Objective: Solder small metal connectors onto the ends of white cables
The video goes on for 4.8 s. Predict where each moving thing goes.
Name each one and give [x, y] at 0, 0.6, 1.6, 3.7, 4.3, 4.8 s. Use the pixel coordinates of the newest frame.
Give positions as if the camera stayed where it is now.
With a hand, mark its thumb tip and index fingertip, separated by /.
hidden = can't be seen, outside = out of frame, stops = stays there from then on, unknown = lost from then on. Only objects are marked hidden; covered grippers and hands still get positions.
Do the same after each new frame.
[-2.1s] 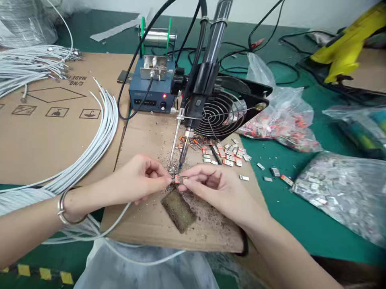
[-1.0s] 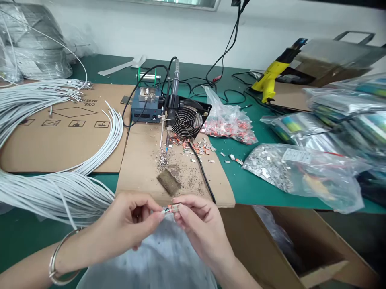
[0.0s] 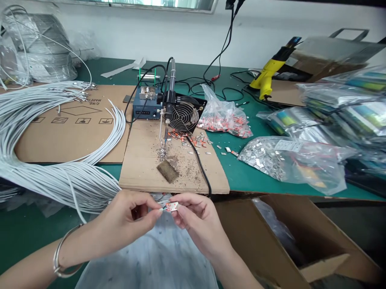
white cable: [81, 217] [93, 224] [106, 211] [111, 221] [121, 210] [126, 211]
small metal and orange connector: [173, 207] [166, 212] [118, 206] [119, 206] [131, 196] [138, 195]
left hand: [160, 211]/[159, 223] [155, 223]/[160, 227] [115, 210]/[122, 194] [106, 194]/[135, 196] [125, 195]/[140, 186] [133, 195]/[148, 190]
right hand: [174, 204]/[169, 200] [166, 192]/[167, 211] [122, 207]/[108, 213] unknown

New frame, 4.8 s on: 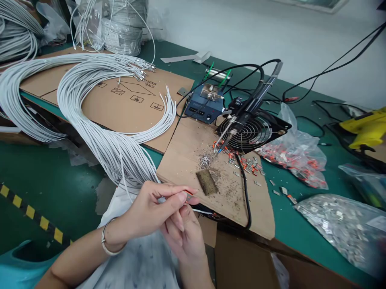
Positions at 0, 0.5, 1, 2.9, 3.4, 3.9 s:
left hand: [187, 192]/[198, 193] [185, 193]/[195, 196] [181, 194]/[193, 200] unknown
right hand: [186, 203]/[180, 229] [191, 200]/[177, 221] [183, 199]/[169, 215] [224, 146]/[215, 145] [224, 148]/[219, 151] [253, 182]/[248, 185]

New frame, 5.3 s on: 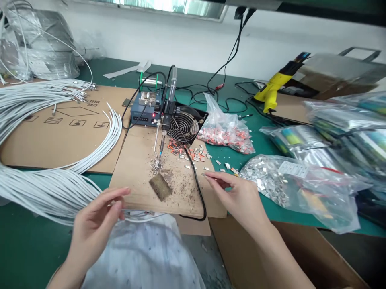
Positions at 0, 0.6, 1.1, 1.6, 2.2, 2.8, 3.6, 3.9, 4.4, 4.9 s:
black power cord: [197, 183] [197, 183] [197, 183] [202, 178] [220, 205] [229, 220] [219, 194] [207, 188] [198, 183] [194, 178]
pile of loose metal and orange connectors: [188, 152] [197, 147] [189, 149] [187, 157] [190, 158] [202, 157] [202, 161] [199, 169] stops
right hand: [209, 179]/[203, 178] [169, 147]/[170, 143] [173, 154]/[171, 149] [195, 172]/[199, 176] [204, 169]/[207, 177] [202, 169]/[205, 178] [207, 152]/[201, 152] [191, 156]/[185, 151] [192, 155]/[187, 149] [188, 156]/[191, 152]

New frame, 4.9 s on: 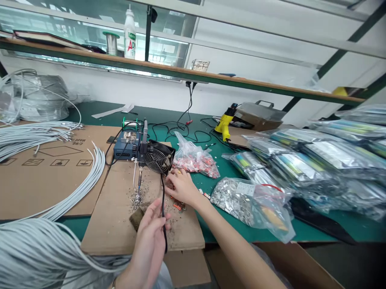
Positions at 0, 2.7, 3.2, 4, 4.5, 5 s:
white cable: hidden [58, 172] [138, 264] [111, 284] [113, 284] [115, 277]
pile of loose metal and orange connectors: [178, 197] hidden [181, 188] stops
left hand: [165, 217]/[160, 201] [65, 191]/[73, 195] [129, 269]/[130, 284] [113, 285]/outside [116, 287]/outside [119, 273]/[112, 286]

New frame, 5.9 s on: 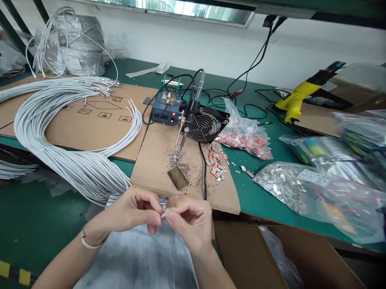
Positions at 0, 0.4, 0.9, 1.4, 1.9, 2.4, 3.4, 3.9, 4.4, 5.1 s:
white cable: [163, 214] [162, 200] [163, 200] [151, 194] [143, 172] [150, 176] [153, 173] [154, 170] [155, 169] [152, 172]
small metal and orange connector: hidden hidden hidden [212, 158] [209, 164] [192, 161] [183, 153] stops
left hand: [167, 219]/[160, 223] [166, 204]/[158, 209] [167, 201]/[159, 206] [166, 178]/[160, 181] [174, 156]/[171, 159] [177, 157]/[175, 160] [179, 154]/[179, 158] [180, 153]/[178, 158] [180, 153]/[178, 157] [178, 155]/[178, 161]
right hand: [165, 210]/[166, 223] [165, 202]/[165, 196] [165, 203]/[161, 201] [213, 161]/[213, 161] [211, 164]/[211, 166] [192, 161]/[191, 165] [182, 152]/[184, 154] stops

